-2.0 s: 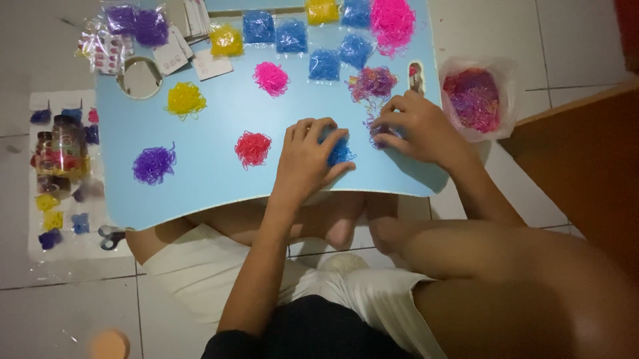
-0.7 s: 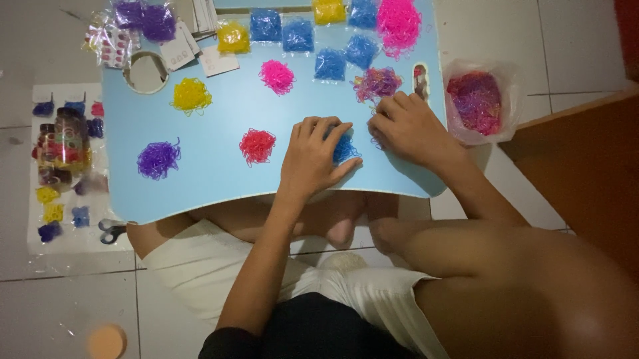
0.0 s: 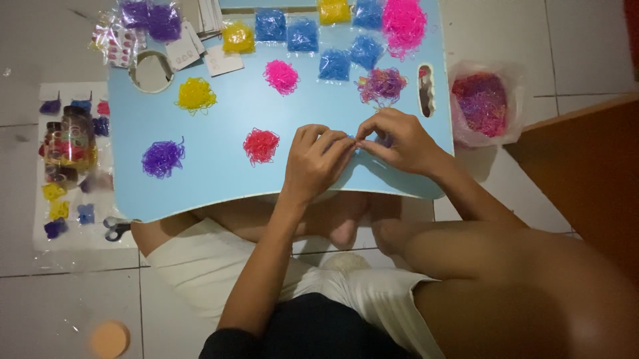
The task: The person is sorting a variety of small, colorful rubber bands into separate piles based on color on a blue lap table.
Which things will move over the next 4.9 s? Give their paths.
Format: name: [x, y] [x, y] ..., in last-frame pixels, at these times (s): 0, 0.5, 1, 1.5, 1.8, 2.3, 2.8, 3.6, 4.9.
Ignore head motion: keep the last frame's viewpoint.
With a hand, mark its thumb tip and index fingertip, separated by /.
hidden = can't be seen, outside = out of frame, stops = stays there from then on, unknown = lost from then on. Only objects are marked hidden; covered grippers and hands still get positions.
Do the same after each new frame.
left hand: [353, 142]/[353, 141] [258, 134]/[260, 134] [285, 145]/[264, 118] [287, 145]/[268, 117] [286, 145]/[267, 115] [288, 144]/[268, 114] [309, 148]/[298, 122] [352, 139]/[352, 137] [191, 154]/[150, 133]
right hand: [361, 143]/[358, 136] [375, 123]/[375, 116] [388, 124]/[386, 116] [369, 122]/[375, 119] [387, 107]/[388, 106] [392, 112]/[389, 111] [390, 114]/[387, 114] [384, 120]/[381, 123] [384, 114]/[384, 106]

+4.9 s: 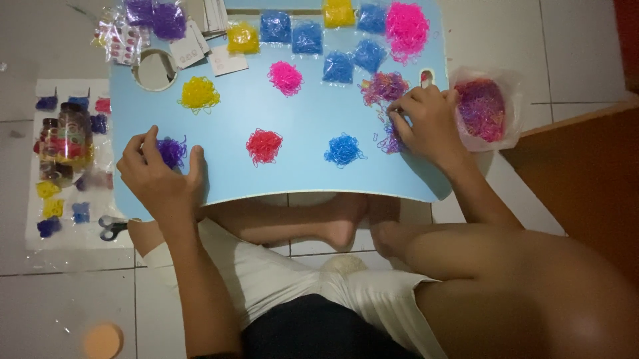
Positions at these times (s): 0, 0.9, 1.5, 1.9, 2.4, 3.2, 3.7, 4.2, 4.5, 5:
left hand: [197, 151]/[157, 128] [204, 145]/[159, 126] [378, 153]/[379, 144] [246, 100]/[246, 99] [309, 133]/[292, 114] [308, 136]/[291, 121] stops
right hand: [393, 115]/[393, 107] [389, 103]/[392, 98] [380, 147]/[379, 128] [384, 136]/[383, 125] [410, 114]/[407, 111] [411, 111]/[410, 107] [424, 124]/[420, 117] [408, 132]/[413, 119] [413, 135]/[413, 125] [409, 140]/[408, 132]

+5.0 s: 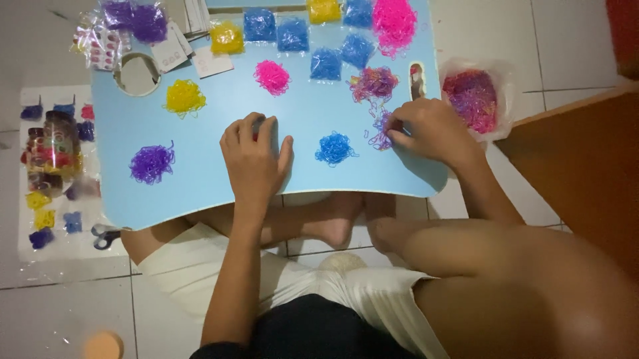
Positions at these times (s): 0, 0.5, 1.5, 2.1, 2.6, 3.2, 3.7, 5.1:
small clump of mixed-color rubber bands: [383, 132] [387, 132] [386, 132] [387, 134] [384, 138] [384, 135] [389, 144] [389, 144]
left hand: [291, 135]/[274, 122] [290, 136]/[274, 122] [288, 136]/[273, 122] [290, 137]/[274, 123] [290, 138]/[275, 123] [288, 136]/[272, 123] [287, 129]/[270, 110] [258, 124]/[256, 107]
right hand: [393, 134]/[391, 126] [405, 119]/[403, 117] [405, 123]/[402, 121] [404, 121]/[399, 123] [390, 129]/[381, 133] [389, 132]/[386, 122] [403, 114]/[403, 111] [443, 317]/[446, 321]

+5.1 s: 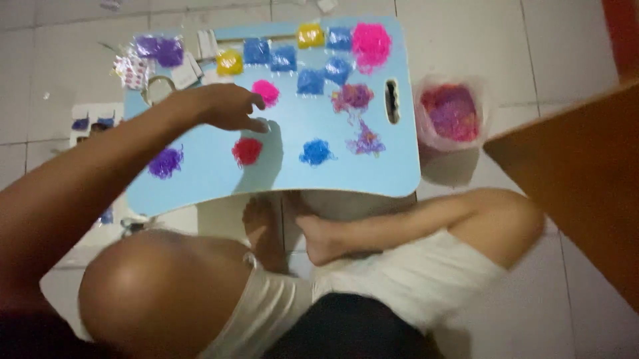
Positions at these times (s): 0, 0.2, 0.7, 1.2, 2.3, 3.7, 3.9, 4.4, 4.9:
left hand: [265, 124]/[262, 110] [254, 152]/[249, 135] [269, 181]/[272, 138] [295, 160]/[289, 146] [295, 149]/[287, 132] stops
right hand: [462, 301]/[465, 304] [458, 321]/[460, 326] [457, 319]/[459, 326] [544, 216]/[536, 217] [380, 89]/[384, 87] [381, 99]/[384, 100] [382, 101]/[387, 100] [394, 96]/[391, 97] [402, 87]/[395, 86]

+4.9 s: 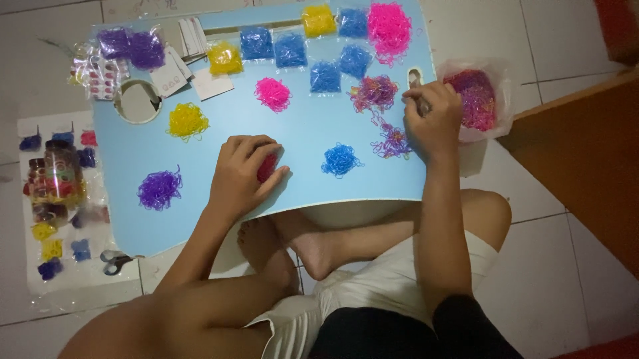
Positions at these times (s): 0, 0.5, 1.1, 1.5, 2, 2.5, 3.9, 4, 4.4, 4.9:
right hand: [411, 98]/[404, 97] [395, 101]/[395, 95] [395, 106]/[396, 105] [400, 104]/[400, 104] [397, 108]/[398, 110] [289, 91]/[288, 91] [384, 152]/[394, 128] [385, 149]/[393, 131] [386, 145]/[388, 140] [389, 138]/[389, 140]

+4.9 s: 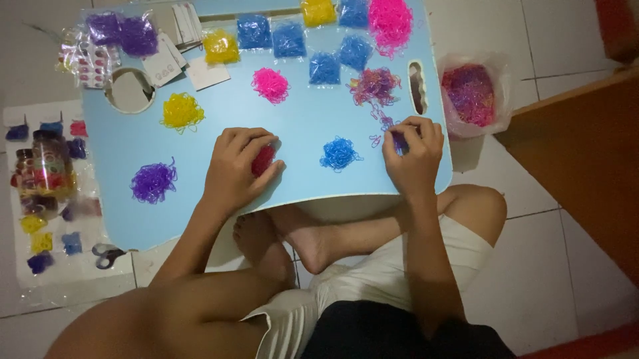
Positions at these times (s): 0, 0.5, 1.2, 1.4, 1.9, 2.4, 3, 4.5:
left hand: [281, 161]/[276, 140] [280, 161]/[275, 140] [280, 161]/[274, 139] [279, 159]/[273, 138] [290, 171]/[281, 133] [280, 164]/[276, 143] stops
right hand: [389, 130]/[389, 132] [393, 132]/[390, 135] [361, 137]/[358, 139] [374, 137]/[363, 137] [316, 155]/[317, 144] [379, 134]/[377, 131] [384, 133]/[383, 135] [336, 133]/[325, 137]

